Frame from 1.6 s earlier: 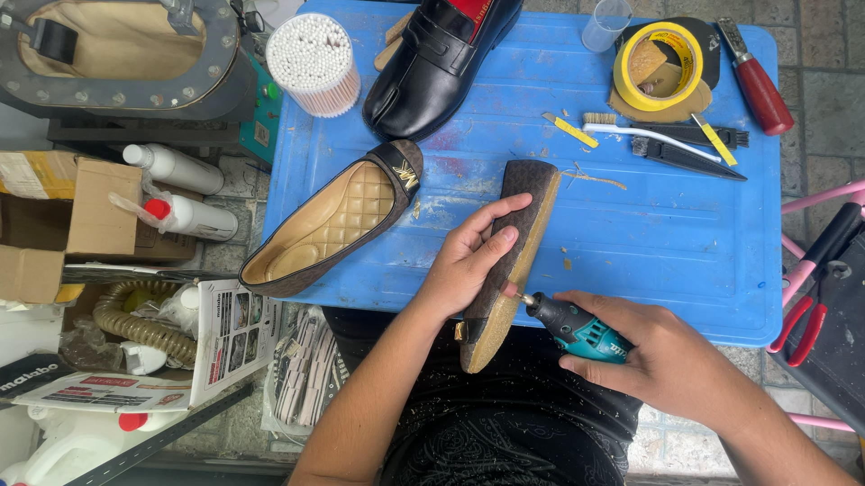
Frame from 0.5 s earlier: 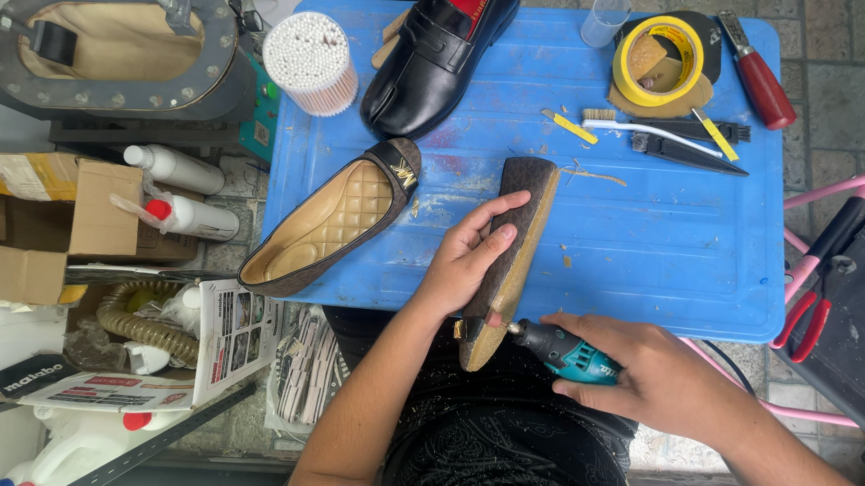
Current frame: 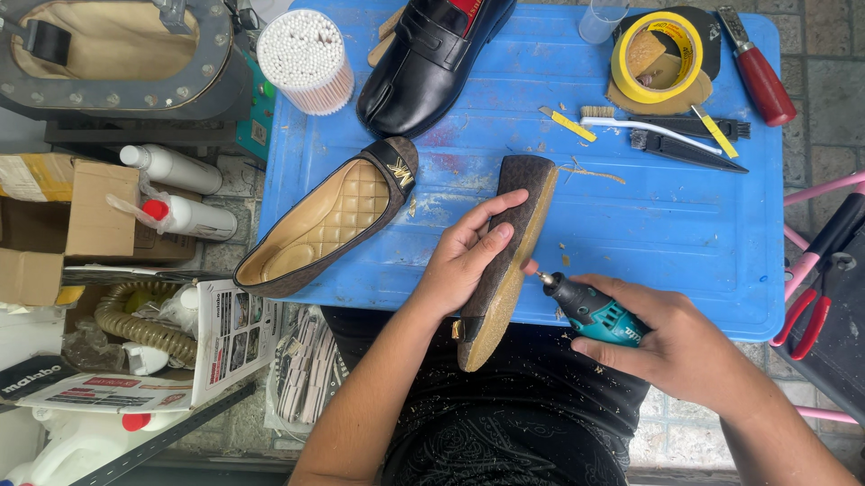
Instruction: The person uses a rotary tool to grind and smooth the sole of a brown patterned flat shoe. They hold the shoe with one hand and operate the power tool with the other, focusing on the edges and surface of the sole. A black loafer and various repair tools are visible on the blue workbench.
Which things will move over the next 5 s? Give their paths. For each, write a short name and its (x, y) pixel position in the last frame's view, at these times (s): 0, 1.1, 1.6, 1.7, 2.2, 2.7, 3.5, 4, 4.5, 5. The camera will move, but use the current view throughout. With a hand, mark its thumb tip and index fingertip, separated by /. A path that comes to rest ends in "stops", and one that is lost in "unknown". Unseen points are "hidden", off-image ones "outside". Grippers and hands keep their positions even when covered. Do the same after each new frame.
brown patterned flat shoe: (507, 259) (523, 219) (518, 215) stops
teal and black rotary tool: (596, 312) (613, 296) (594, 279) (592, 278) (592, 285) (585, 302) (589, 295) (587, 310) stops
left hand: (510, 229)/(526, 196) (513, 225)/(505, 174) (502, 214)/(498, 171) stops
right hand: (578, 352)/(577, 280) (600, 338)/(586, 256) (579, 322)/(563, 241) (577, 321)/(562, 240) (580, 321)/(566, 247) (584, 340)/(552, 261) (579, 335)/(563, 256) (581, 349)/(555, 273) (583, 350)/(562, 270) (586, 346)/(560, 266)

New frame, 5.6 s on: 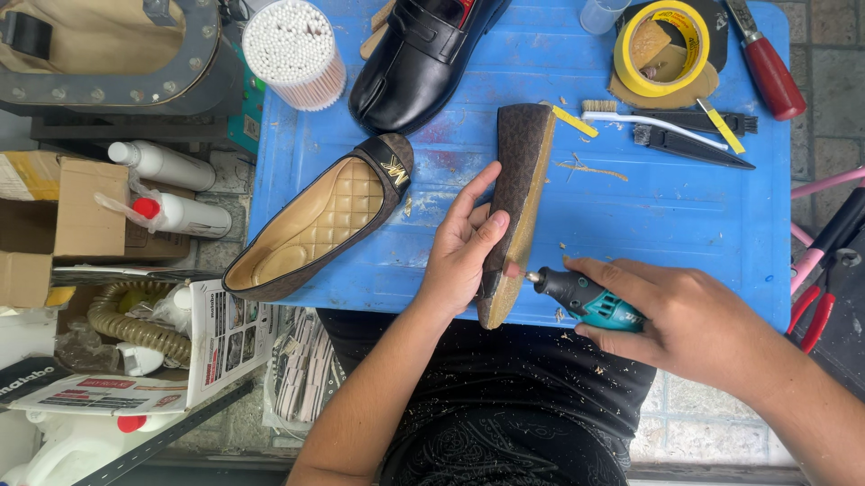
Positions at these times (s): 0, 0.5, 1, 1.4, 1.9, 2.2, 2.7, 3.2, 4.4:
teal and black rotary tool: (592, 300) (590, 298) (603, 276) (595, 283) (591, 302) (591, 307) (591, 307) (587, 307) (579, 328)
right hand: (583, 343)/(565, 259) (585, 339)/(564, 255) (584, 319)/(579, 238) (585, 324)/(572, 248) (582, 345)/(564, 266) (583, 346)/(566, 265) (584, 351)/(561, 266) (584, 347)/(566, 267) (574, 367)/(553, 292)

